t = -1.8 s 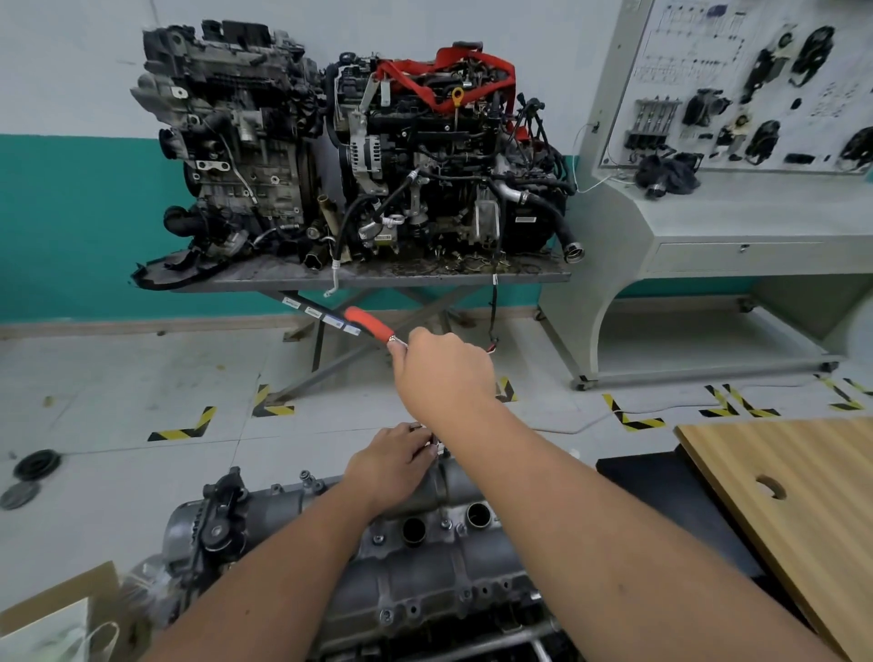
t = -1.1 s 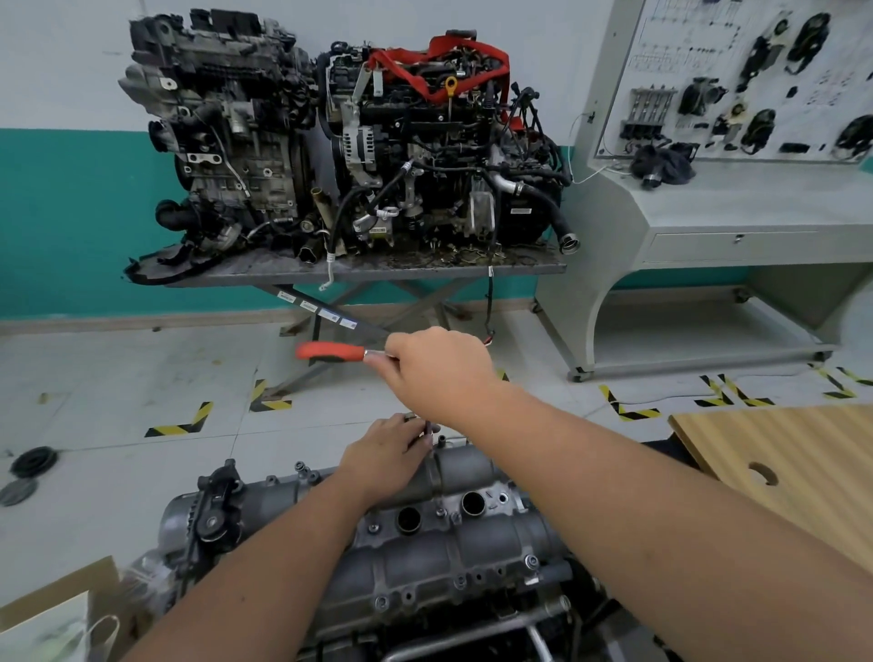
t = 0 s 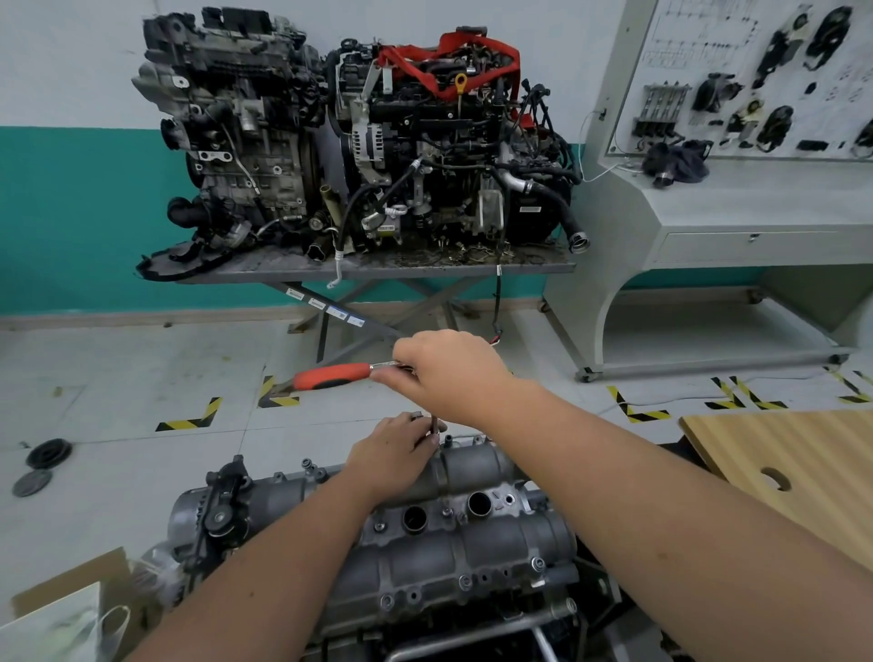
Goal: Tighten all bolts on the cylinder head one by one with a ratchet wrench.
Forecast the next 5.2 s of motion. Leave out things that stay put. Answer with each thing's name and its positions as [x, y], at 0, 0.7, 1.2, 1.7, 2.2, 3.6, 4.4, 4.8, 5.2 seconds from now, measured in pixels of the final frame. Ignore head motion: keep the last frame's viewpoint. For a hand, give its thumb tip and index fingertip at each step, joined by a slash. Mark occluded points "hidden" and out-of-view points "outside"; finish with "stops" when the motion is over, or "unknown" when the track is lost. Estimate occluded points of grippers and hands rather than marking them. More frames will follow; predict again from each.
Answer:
red-handled ratchet wrench with extension: [372, 369] [373, 378] [398, 413] [514, 340] [483, 312] [386, 344] [387, 343] [473, 331] [487, 386]
right hand: [371, 367]/[413, 373] [380, 361]/[397, 379] [403, 370]/[412, 364] [452, 362]/[428, 359] [403, 344]/[411, 353] [425, 350]/[394, 349] [414, 362]/[386, 358] [427, 354]/[460, 342] [441, 358]/[417, 330]

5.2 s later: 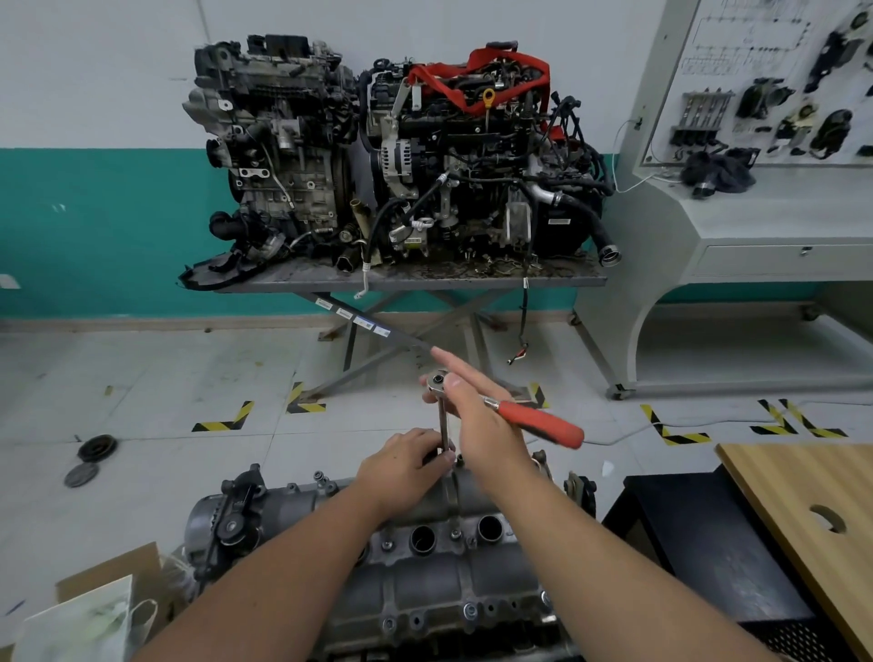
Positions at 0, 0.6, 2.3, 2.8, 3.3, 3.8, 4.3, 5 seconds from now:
red-handled ratchet wrench with extension: [499, 407] [481, 441] [476, 442] [459, 438] [389, 369] [455, 332] [496, 413] [394, 362]
left hand: [451, 450]/[450, 457] [451, 452]/[451, 451] [457, 398]/[485, 396] [490, 438]/[478, 411] [419, 342]/[442, 356] [454, 344]/[449, 360] [522, 397]/[482, 380] [437, 352]/[462, 364]
right hand: [448, 379]/[425, 349] [447, 408]/[427, 387] unknown

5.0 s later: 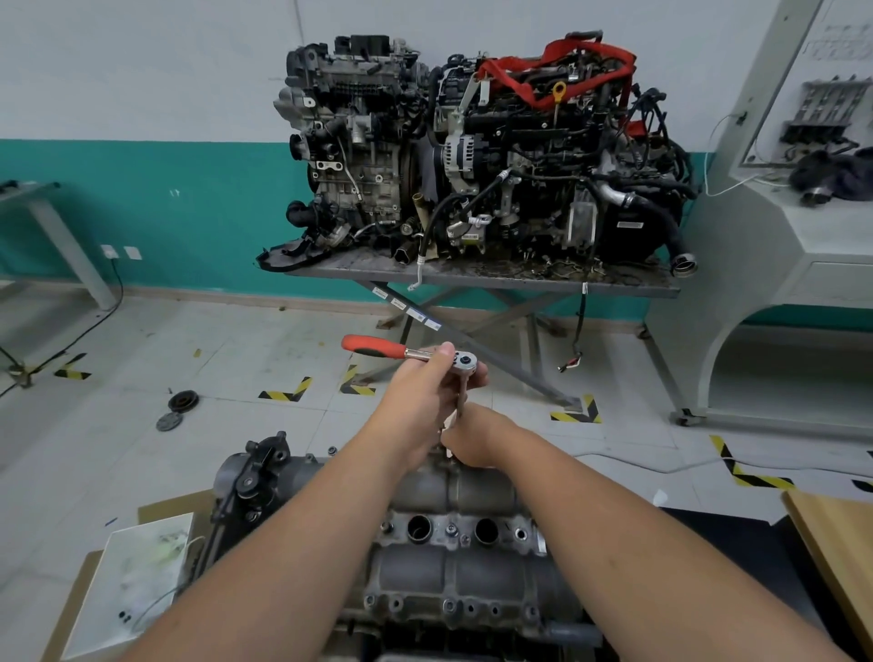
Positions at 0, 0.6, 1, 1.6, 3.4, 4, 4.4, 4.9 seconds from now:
red-handled ratchet wrench with extension: [408, 352] [517, 358] [471, 355] [405, 352] [409, 363] [436, 330] [490, 337] [445, 355]
left hand: [445, 346]/[469, 362] [496, 361]/[474, 371] unknown

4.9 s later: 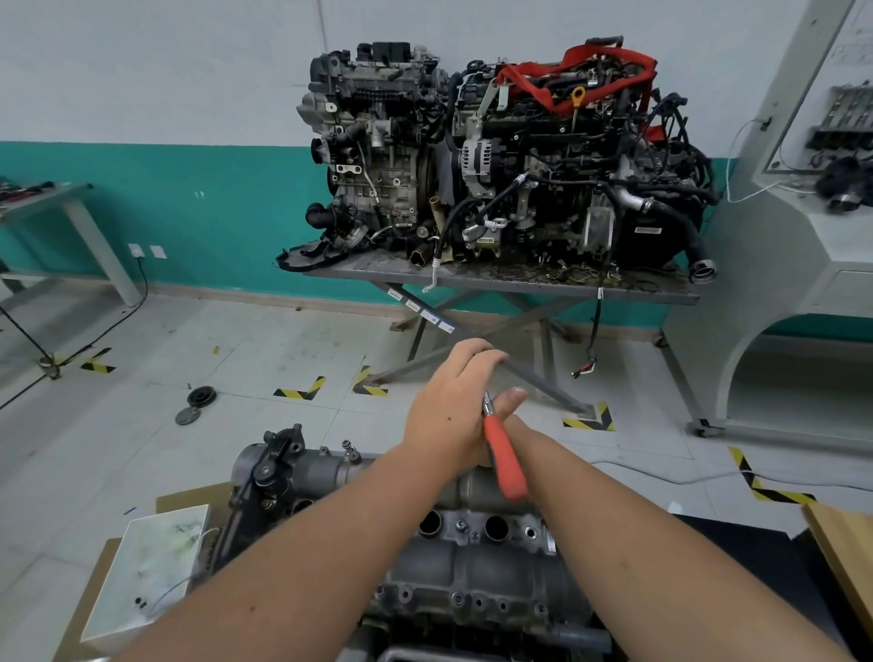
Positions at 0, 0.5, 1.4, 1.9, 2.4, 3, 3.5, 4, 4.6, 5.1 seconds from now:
red-handled ratchet wrench with extension: [459, 352] [414, 369] [479, 329] [520, 410] [416, 366] [443, 326] [524, 401] [413, 374] [440, 327] [506, 339]

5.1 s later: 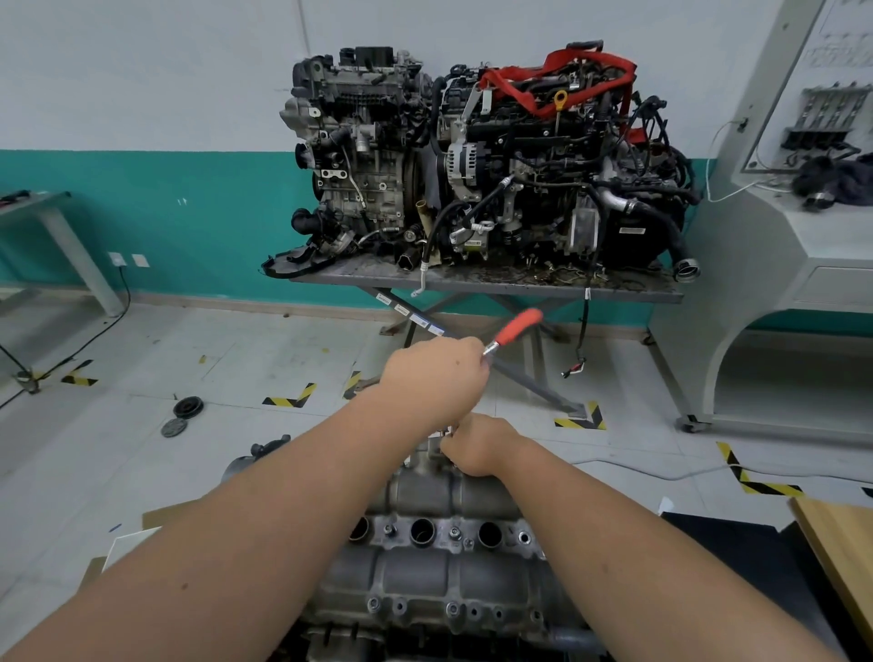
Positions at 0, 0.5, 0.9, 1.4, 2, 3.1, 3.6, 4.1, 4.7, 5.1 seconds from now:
red-handled ratchet wrench with extension: [495, 344] [469, 417] [399, 357] [442, 331] [499, 422] [461, 334] [516, 394] [403, 403] [412, 348] [483, 339]
left hand: [477, 352]/[462, 363] [491, 390]/[482, 351] [430, 346]/[461, 371] [451, 358]/[460, 367] [507, 392]/[468, 399] [454, 342]/[473, 366] [496, 390]/[473, 390] [425, 361]/[474, 361] [441, 354]/[455, 373] [478, 350]/[472, 371]
right hand: [450, 437]/[455, 445] [451, 430]/[446, 426] [448, 432]/[455, 441] [446, 436]/[457, 445] unknown

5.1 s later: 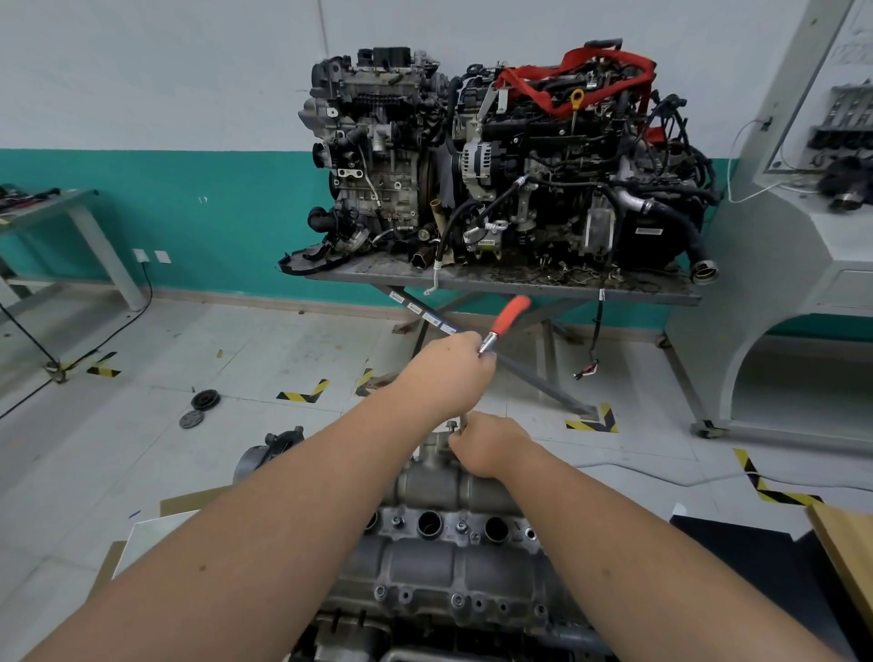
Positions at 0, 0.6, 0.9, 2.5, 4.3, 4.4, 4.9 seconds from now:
red-handled ratchet wrench with extension: [492, 336] [459, 414] [409, 389] [442, 408] [426, 396] [408, 372] [426, 341]
left hand: [488, 346]/[481, 366] [487, 375]/[473, 341] [442, 348]/[471, 347] [468, 360]/[474, 340] [451, 349]/[479, 337] [435, 346]/[479, 354] [458, 350]/[473, 362]

